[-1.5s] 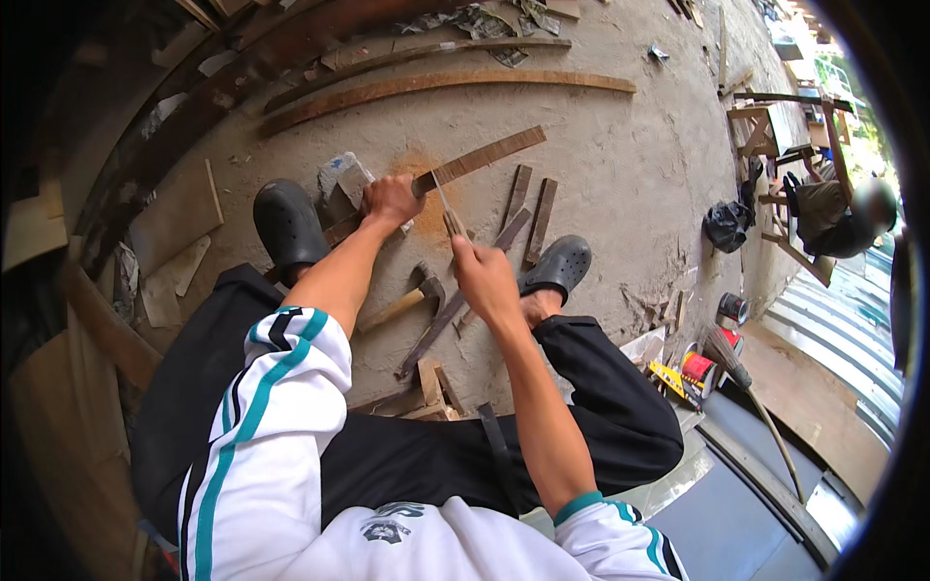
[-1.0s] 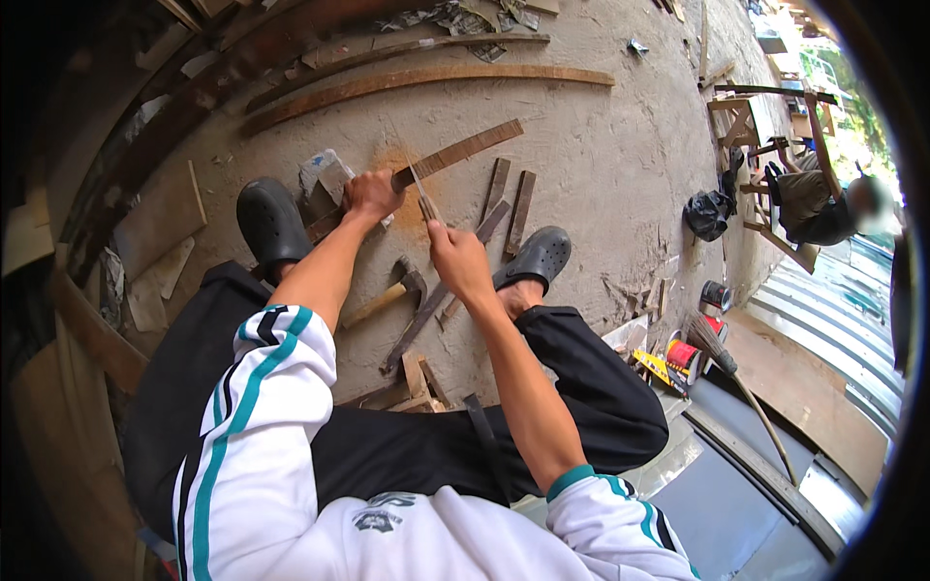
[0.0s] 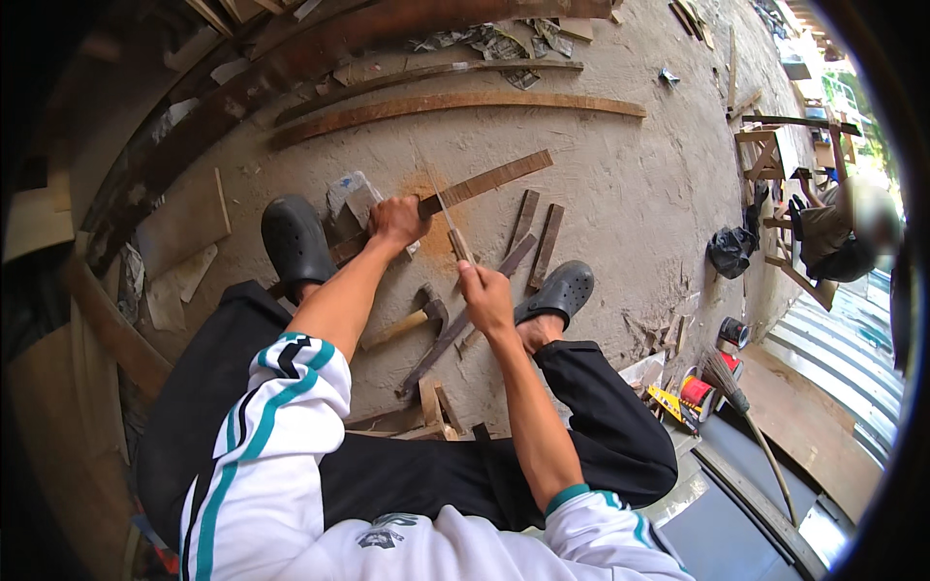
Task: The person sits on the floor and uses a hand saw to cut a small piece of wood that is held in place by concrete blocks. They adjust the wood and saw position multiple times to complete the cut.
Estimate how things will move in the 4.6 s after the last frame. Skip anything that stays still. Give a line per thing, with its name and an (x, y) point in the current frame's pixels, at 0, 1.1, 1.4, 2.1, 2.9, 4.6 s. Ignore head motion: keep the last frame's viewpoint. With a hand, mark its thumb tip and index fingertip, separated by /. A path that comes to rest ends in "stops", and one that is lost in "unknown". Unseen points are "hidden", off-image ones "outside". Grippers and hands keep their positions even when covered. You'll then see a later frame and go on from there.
hand saw with wooden handle: (448, 221) (460, 248) (456, 249) (455, 236) (455, 233) (444, 217)
right hand: (464, 257)/(467, 281) (476, 298)/(483, 327) (473, 303)/(479, 324) (468, 287)/(472, 312) (469, 295)/(468, 313) (462, 278)/(463, 291)

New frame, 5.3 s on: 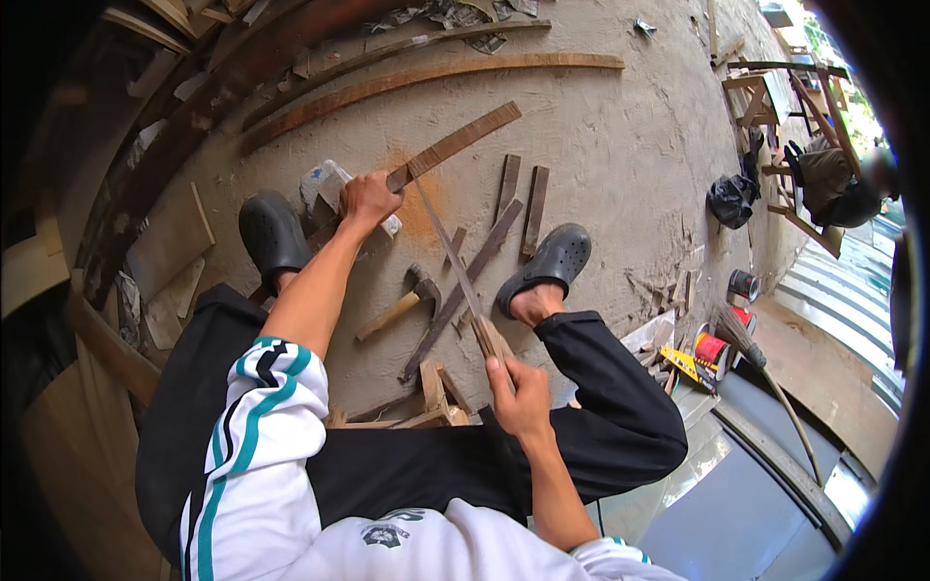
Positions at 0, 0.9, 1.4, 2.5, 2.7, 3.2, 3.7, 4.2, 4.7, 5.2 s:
hand saw with wooden handle: (459, 272) (429, 211) (424, 218) (438, 239) (441, 234) (451, 249) (457, 264) (445, 234) (439, 218) (444, 238)
right hand: (484, 347)/(489, 363) (449, 250)/(464, 281) (458, 261)/(470, 299) (467, 294)/(478, 334) (471, 286)/(481, 330) (488, 311)/(498, 353) (485, 315)/(497, 359) (473, 288)/(485, 332) (470, 276)/(481, 317) (478, 295)/(489, 336)

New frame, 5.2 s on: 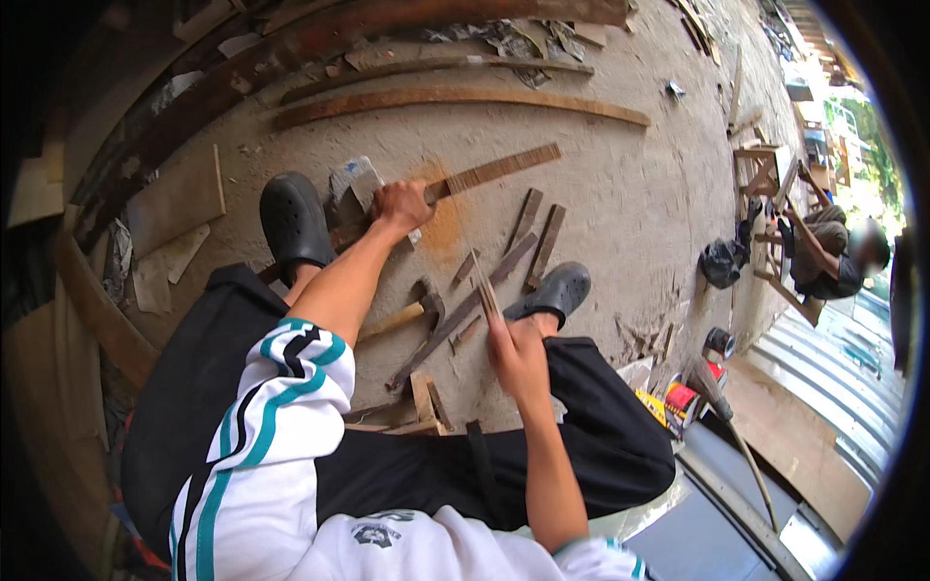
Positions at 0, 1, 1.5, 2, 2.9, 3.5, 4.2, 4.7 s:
hand saw with wooden handle: (472, 256) (473, 261) (482, 279) (477, 281) (479, 282) (476, 275) (463, 216) (462, 219)
right hand: (497, 315)/(498, 354) (489, 319)/(490, 356) (499, 340)/(499, 375) (489, 334)/(490, 367) (495, 341)/(494, 368) (497, 329)/(497, 365) (474, 256)/(476, 283) (478, 270)/(479, 294)

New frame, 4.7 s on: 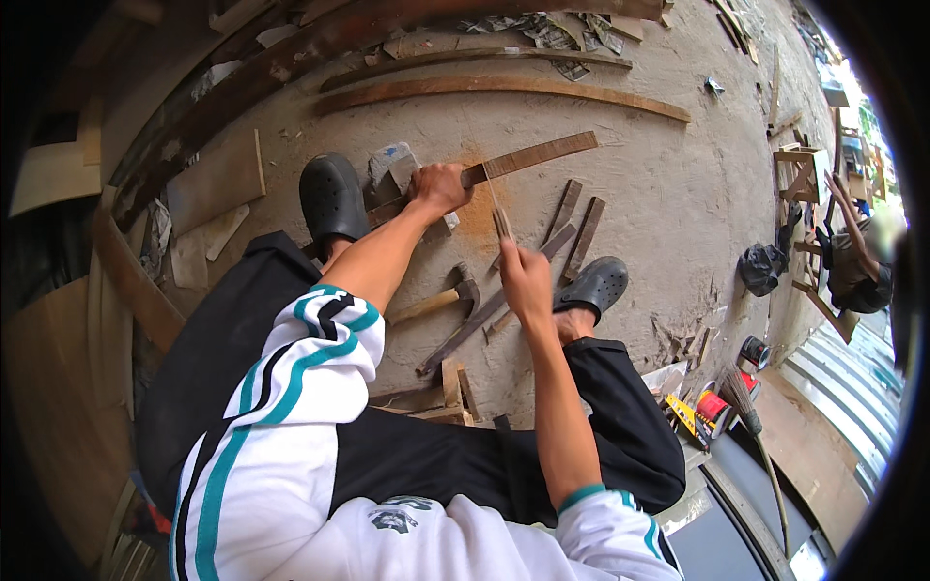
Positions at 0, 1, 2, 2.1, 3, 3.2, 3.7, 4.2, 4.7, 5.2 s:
hand saw with wooden handle: (496, 203) (499, 224) (507, 259) (514, 251) (585, 284) (592, 287) (590, 294) (602, 296) (630, 301) (701, 281)
light brown wood piece: (539, 153) (537, 151) (521, 208) (521, 208) (500, 195) (509, 205) (510, 203) (515, 200) (512, 242) (542, 288)
dark brown wooden strip: (391, 209) (387, 210) (390, 210) (386, 210) (415, 194) stops
left hand: (470, 186)/(456, 179) (468, 186)/(456, 181) (463, 190)/(455, 178) (459, 188)/(452, 172) (466, 227)/(460, 231) (475, 231)/(472, 236) (473, 231)/(471, 235) (478, 212)/(468, 215) (524, 211)/(511, 190) (571, 252)/(598, 226)
right hand: (510, 254)/(511, 280) (514, 278)/(517, 307) (530, 309)/(524, 340) (536, 310)/(528, 340) (588, 323)/(568, 345) (590, 324)/(570, 345) (589, 323)/(567, 346) (597, 322)/(572, 342) (587, 328)/(588, 338) (624, 355)/(643, 346)

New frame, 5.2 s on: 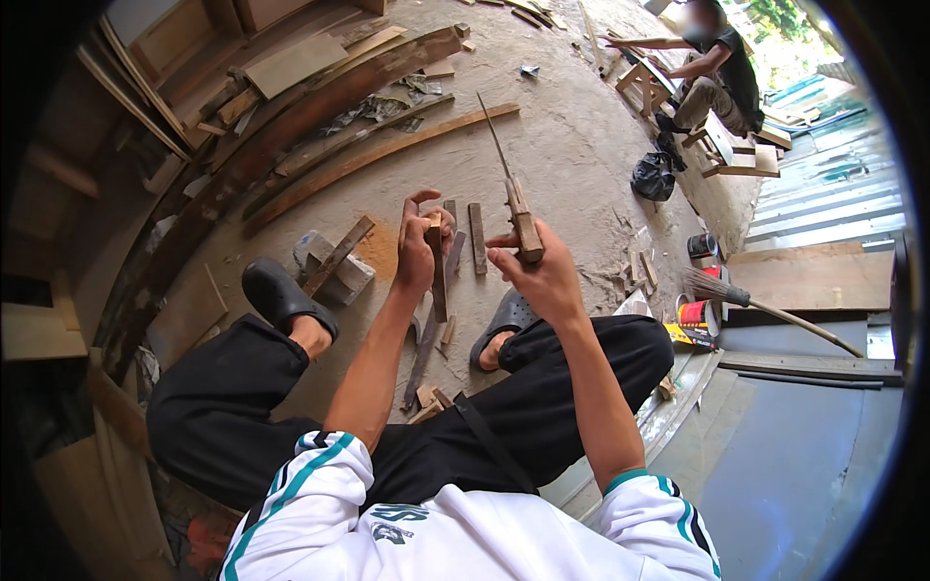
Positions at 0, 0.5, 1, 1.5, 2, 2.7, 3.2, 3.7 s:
hand saw with wooden handle: (506, 173) (497, 178) (546, 170) (446, 213) (429, 227) (455, 198) (460, 214) (503, 217)
light brown wood piece: (437, 266) (460, 282) (459, 244) (415, 234) (407, 242) (387, 246) (404, 261) (444, 293)
left hand: (425, 218)/(438, 196) (426, 206)/(471, 202) (469, 227)/(470, 237) (416, 211)/(416, 241) (406, 213)/(416, 249) (371, 198)/(395, 229) (370, 206)/(400, 249) (438, 219)/(454, 279)
right hand: (492, 253)/(506, 243) (466, 258)/(490, 247) (528, 235)/(529, 238) (518, 300)/(520, 310) (500, 308)/(515, 312) (523, 285)/(529, 299) (522, 288)/(534, 299) (484, 266)/(495, 252)

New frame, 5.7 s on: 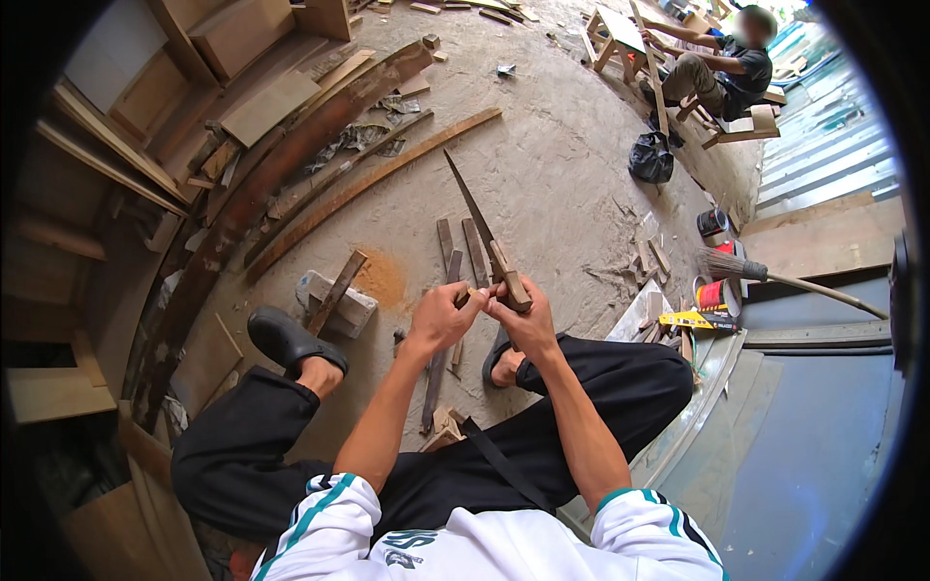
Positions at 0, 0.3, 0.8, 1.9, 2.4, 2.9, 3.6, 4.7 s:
hand saw with wooden handle: (485, 232) (508, 228) (558, 240) (543, 251) (533, 248) (546, 251) (535, 252) (518, 262)
light brown wood piece: (453, 306) (434, 314) (451, 282) (510, 248) (510, 248) (510, 248) (496, 241) (495, 237)
short dark wood piece: (445, 243) (445, 243) (445, 243) (445, 243) (454, 238) (478, 242) (478, 232) (474, 231)
short dark wood piece: (475, 253) (475, 253) (475, 253) (475, 253) (475, 253) (486, 244) (486, 237) (484, 233)
left hand: (482, 293)/(471, 307) (462, 276)/(460, 290) (439, 222)/(456, 241) (445, 301)/(427, 267) (485, 265)/(455, 232) (510, 273)/(480, 237) (471, 300)/(494, 259) (487, 286)/(499, 260)
right hand: (489, 301)/(500, 293) (509, 284)/(515, 282) (546, 273)/(550, 278) (532, 284)/(535, 292) (526, 284)/(530, 294) (537, 283)/(540, 293) (529, 286)/(532, 294) (513, 295)/(519, 304)

